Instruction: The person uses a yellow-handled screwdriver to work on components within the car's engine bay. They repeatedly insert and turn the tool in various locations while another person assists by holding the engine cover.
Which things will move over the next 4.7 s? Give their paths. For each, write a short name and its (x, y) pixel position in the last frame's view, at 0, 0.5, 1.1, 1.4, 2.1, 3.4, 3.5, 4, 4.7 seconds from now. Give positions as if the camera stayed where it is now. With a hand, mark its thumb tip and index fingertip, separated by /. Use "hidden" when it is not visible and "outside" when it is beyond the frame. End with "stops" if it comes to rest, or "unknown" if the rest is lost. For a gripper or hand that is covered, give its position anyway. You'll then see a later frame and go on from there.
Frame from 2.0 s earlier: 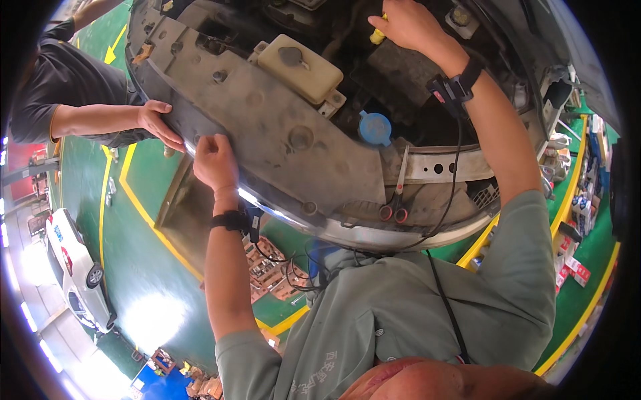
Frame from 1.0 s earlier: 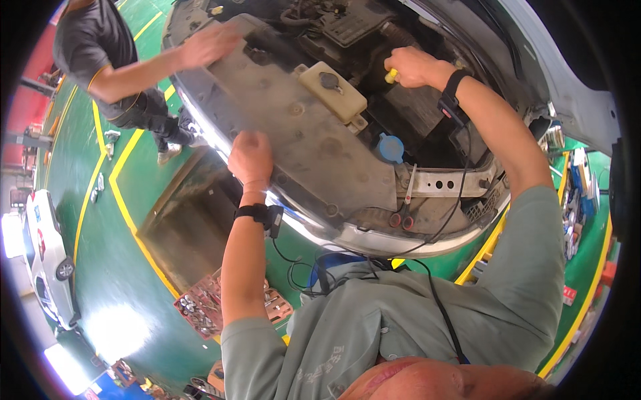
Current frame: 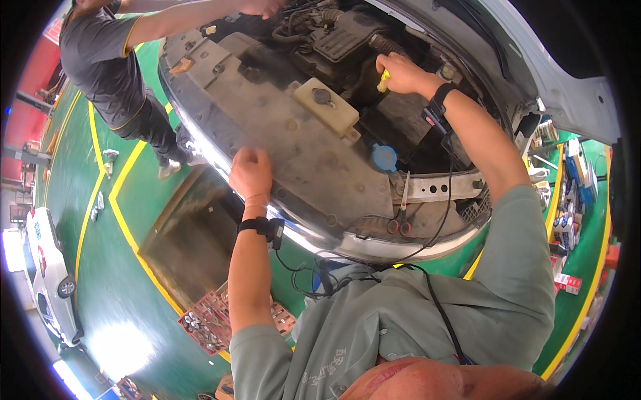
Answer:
right hand: (386, 77)/(385, 69) (385, 74)/(390, 67) (383, 72)/(383, 59) (378, 75)/(381, 61) (384, 68)/(389, 60) (374, 68)/(381, 63) (382, 72)/(385, 64) stops

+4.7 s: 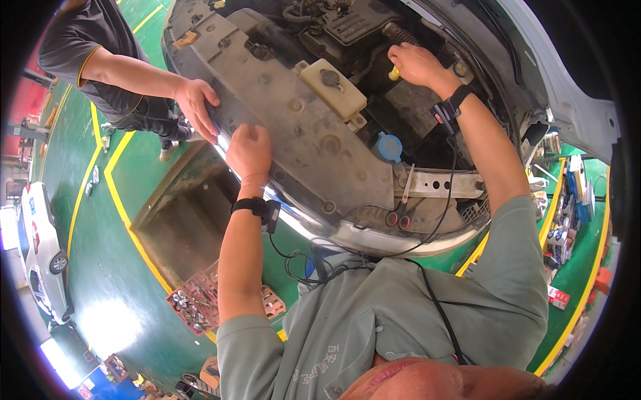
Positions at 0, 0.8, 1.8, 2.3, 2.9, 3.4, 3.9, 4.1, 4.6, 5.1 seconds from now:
yellow-handled screwdriver: (395, 74) (395, 75) (397, 75) (396, 73) (394, 75) (397, 75) (399, 79) (403, 76) (457, 101) (474, 88)
left hand: (257, 126)/(254, 138) (257, 126)/(254, 138) (258, 127)/(254, 138) (257, 127)/(254, 137) (253, 127)/(251, 139) (253, 127)/(250, 139) (253, 126)/(250, 135) (252, 125)/(248, 133) (246, 125)/(242, 132) (234, 126)/(229, 134)
right hand: (395, 62)/(395, 54) (392, 59)/(397, 52) (399, 57)/(404, 54) (396, 59)/(400, 52) (398, 61)/(400, 53) (398, 64)/(402, 62) (403, 69)/(406, 69) (408, 68)/(411, 67) (514, 68)/(519, 66) (524, 71)/(527, 67)

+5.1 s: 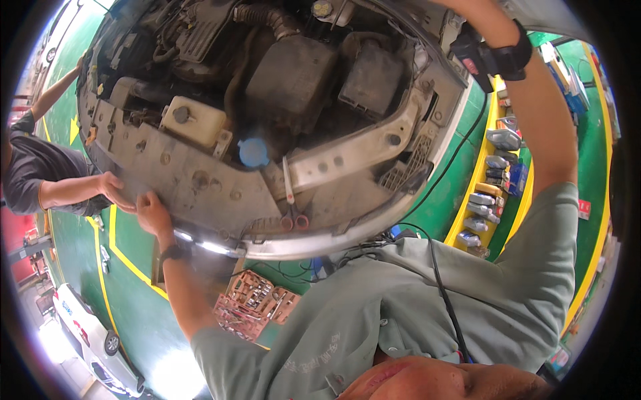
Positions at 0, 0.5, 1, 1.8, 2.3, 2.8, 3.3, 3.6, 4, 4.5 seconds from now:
yellow-handled screwdriver: (307, 32) (342, 8) (345, 10) (345, 11) (345, 19) (344, 30) (344, 33) (349, 31) stops
left hand: (148, 196)/(150, 201) (144, 209)/(147, 219) (139, 216)/(144, 228) stops
right hand: outside (337, 5)/(342, 2) (338, 15)/(346, 8) (339, 16)/(346, 9) (341, 25)/(348, 16) (339, 34)/(344, 25) (342, 38)/(344, 29) (347, 38)/(350, 29) (350, 37)/(355, 28) (351, 35)/(355, 26)

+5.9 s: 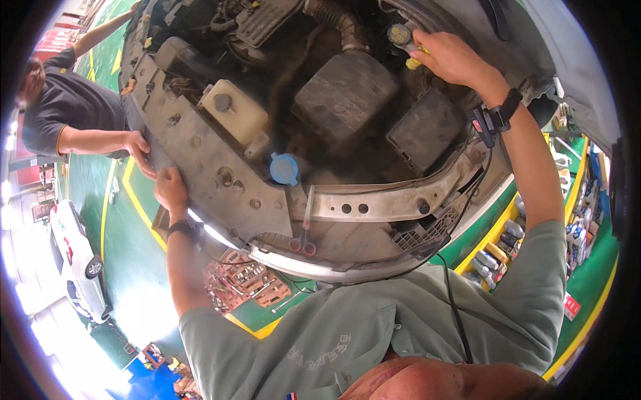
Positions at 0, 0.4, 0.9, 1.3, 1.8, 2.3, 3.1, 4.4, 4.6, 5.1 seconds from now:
yellow-handled screwdriver: (414, 62) (424, 58) (426, 62) (425, 64) (423, 63) (421, 60) (419, 68) (403, 52) (405, 54) (409, 57)
right hand: (415, 53)/(424, 46) (431, 66)/(443, 58) (434, 63)/(436, 54) (436, 67)/(443, 61) (434, 65)/(439, 58) (430, 62)/(436, 53) (435, 76)/(437, 65) (402, 54)/(401, 43) (409, 47)/(405, 37) (404, 45)/(403, 33)

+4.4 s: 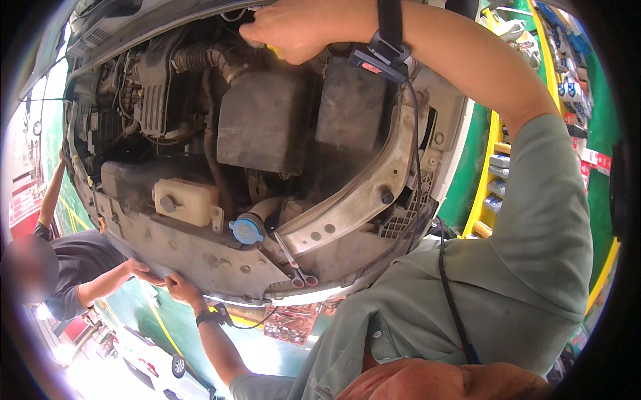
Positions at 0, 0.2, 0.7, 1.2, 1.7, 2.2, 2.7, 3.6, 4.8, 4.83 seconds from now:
yellow-handled screwdriver: (273, 49) (276, 49) (283, 48) (290, 47) (287, 47) (287, 44) stops
right hand: (272, 52)/(265, 42) (275, 40)/(266, 31) (267, 43)/(259, 31) (279, 36)/(278, 22) (283, 33)/(276, 28) (279, 33)/(273, 21) (274, 29)/(269, 22) (274, 30)/(272, 23) (276, 26)/(270, 17) (275, 27)/(269, 17)

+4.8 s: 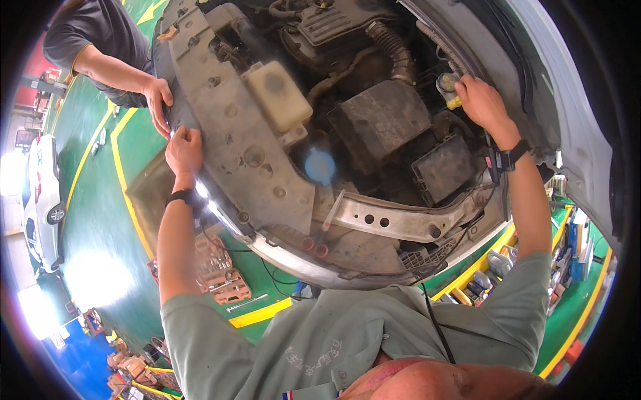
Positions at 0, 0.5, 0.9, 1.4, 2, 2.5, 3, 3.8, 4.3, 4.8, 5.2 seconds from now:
yellow-handled screwdriver: (455, 102) (453, 100) (454, 102) (448, 101) (453, 101) (458, 101) (457, 105) (465, 110) (460, 104) (457, 103) (470, 97)
left hand: (193, 129)/(189, 140) (191, 130)/(189, 141) (189, 131)/(185, 141) (184, 131)/(181, 140) (175, 130)/(172, 140) (175, 131)/(172, 139) (182, 133)/(178, 142) (184, 148)/(183, 157) (183, 143)/(179, 153) (180, 137)/(177, 147) (181, 142)/(177, 151)
right hand: (460, 91)/(461, 83) (455, 92)/(461, 85) (459, 96)/(460, 88) (453, 87)/(457, 85) (461, 101)/(463, 96) (463, 100)/(466, 94) (463, 96)/(465, 93) (475, 102)/(479, 94) (467, 100)/(473, 94) (461, 104)/(462, 94) (474, 101)/(476, 98)

